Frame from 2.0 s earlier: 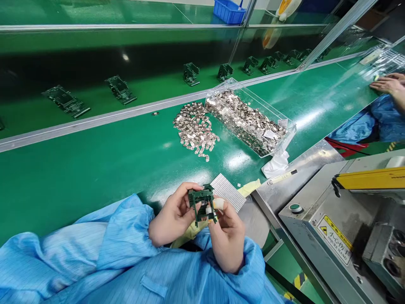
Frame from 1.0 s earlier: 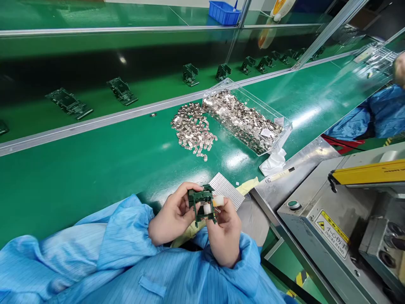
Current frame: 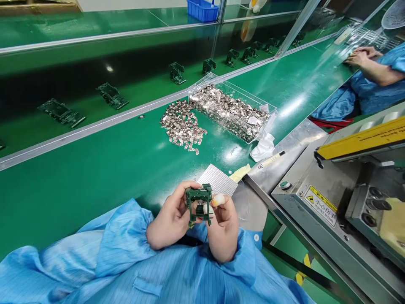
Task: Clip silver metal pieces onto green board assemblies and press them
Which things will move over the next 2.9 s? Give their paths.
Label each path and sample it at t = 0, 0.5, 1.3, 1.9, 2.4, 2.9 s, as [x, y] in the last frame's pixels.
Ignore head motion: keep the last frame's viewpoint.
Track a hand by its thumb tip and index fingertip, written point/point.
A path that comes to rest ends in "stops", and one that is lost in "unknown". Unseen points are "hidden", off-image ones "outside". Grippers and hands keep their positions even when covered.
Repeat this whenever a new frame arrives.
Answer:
green board assembly: [199, 203] [208, 208] [221, 173] [219, 175] [221, 176] [223, 179]
left hand: [204, 203]/[201, 190] [209, 207]/[206, 190] [221, 176]/[218, 162] [219, 176]/[218, 164] [215, 179]/[219, 165] [225, 186]/[226, 166]
right hand: [204, 206]/[210, 207] [223, 210]/[224, 209] [224, 199]/[224, 208] [245, 199]/[238, 197] [222, 180]/[220, 178] [231, 199]/[247, 167]

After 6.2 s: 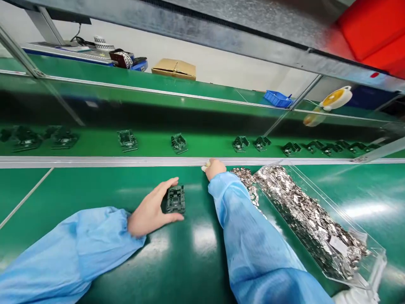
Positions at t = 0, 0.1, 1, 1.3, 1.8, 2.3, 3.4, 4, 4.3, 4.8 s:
green board assembly: [175, 199] [169, 205] outside outside outside outside outside outside outside outside
left hand: [180, 213]/[177, 178] [174, 226]/[168, 179] outside/[275, 284] outside/[280, 293] outside/[277, 299] outside/[271, 303] outside outside outside outside

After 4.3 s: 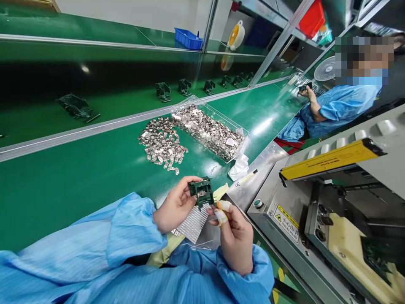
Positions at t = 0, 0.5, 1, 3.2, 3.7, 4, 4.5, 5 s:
green board assembly: [380, 258] [380, 258] [380, 258] [258, 221] [236, 153] [151, 84] [153, 93] [153, 93]
green board assembly: [202, 193] [204, 196] [208, 200] outside hidden hidden hidden hidden
green board assembly: [78, 108] [78, 108] [78, 108] [78, 108] [78, 108] [78, 108] [78, 108] [99, 98]
left hand: [202, 198]/[201, 183] [202, 200]/[203, 185] [203, 204]/[206, 192] [262, 241]/[271, 217] [231, 151]/[239, 127] [159, 92]/[146, 79] [114, 126]/[78, 103] [124, 117]/[99, 100]
right hand: [219, 212]/[214, 207] [213, 205]/[208, 198] [208, 203]/[209, 196] unknown

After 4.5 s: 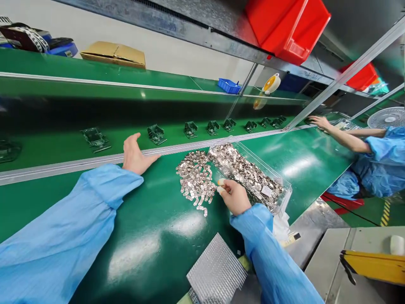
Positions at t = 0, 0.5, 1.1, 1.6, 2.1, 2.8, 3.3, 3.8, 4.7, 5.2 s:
green board assembly: [156, 133] [160, 135] [164, 132] [235, 282] [230, 284] [224, 286] [239, 296] [244, 265] [239, 259] [238, 263]
small silver metal clip: hidden [209, 188] [260, 251] [232, 277] hidden hidden hidden hidden hidden hidden
left hand: [161, 155]/[144, 135] [169, 147]/[155, 131] [172, 145]/[164, 130] [221, 291]/[221, 245] [216, 278]/[222, 256] [213, 281]/[217, 260] [227, 286]/[224, 256] [237, 264]/[232, 240] [232, 262]/[233, 239] [235, 269]/[233, 244]
right hand: [219, 190]/[216, 187] [215, 187]/[216, 189] [266, 258]/[269, 247] [236, 285]/[244, 274] [224, 282]/[234, 278] [219, 280]/[230, 281] outside/[260, 299] [236, 291]/[227, 290] outside [244, 279]/[243, 274]

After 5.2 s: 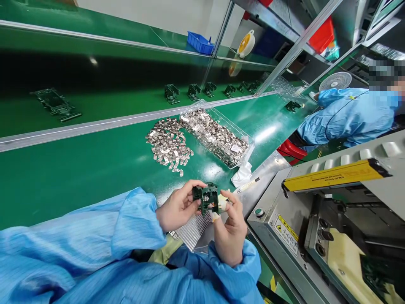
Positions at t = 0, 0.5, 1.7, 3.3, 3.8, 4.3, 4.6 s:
green board assembly: [383, 277] [383, 277] [383, 277] [254, 242] [258, 220] [139, 85] [141, 89]
green board assembly: [206, 198] [209, 205] [218, 223] outside hidden hidden hidden
left hand: [205, 204]/[205, 189] [204, 208]/[208, 195] [216, 227]/[216, 207] [256, 259]/[264, 235] [258, 242]/[269, 226] [147, 93]/[134, 81] [149, 97]/[131, 79]
right hand: [214, 209]/[212, 206] [206, 206]/[209, 209] [221, 246]/[233, 208] unknown

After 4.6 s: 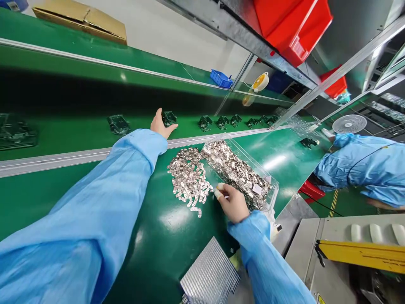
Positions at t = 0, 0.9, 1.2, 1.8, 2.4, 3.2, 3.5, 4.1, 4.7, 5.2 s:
green board assembly: [169, 118] [179, 123] stops
green board assembly: [118, 124] [130, 126] [209, 230] [238, 302] [229, 297] outside [247, 272] [239, 262] [240, 266] [242, 272]
small silver metal clip: [212, 189] [249, 242] [238, 261] hidden hidden hidden hidden hidden hidden hidden
left hand: [176, 127]/[163, 110] [140, 138]/[127, 122] [205, 244]/[196, 209] [223, 300]/[225, 263] [206, 282]/[215, 263] outside/[227, 274] [237, 268]/[232, 240] [225, 256]/[228, 236] [231, 263]/[230, 238] [229, 267]/[233, 246]
right hand: [218, 193]/[214, 190] [256, 248]/[252, 236] [246, 265]/[249, 256] [231, 294]/[240, 283] [221, 291]/[233, 276] outside [231, 293]/[222, 297] [221, 295]/outside outside/[252, 303] [234, 273]/[232, 265]

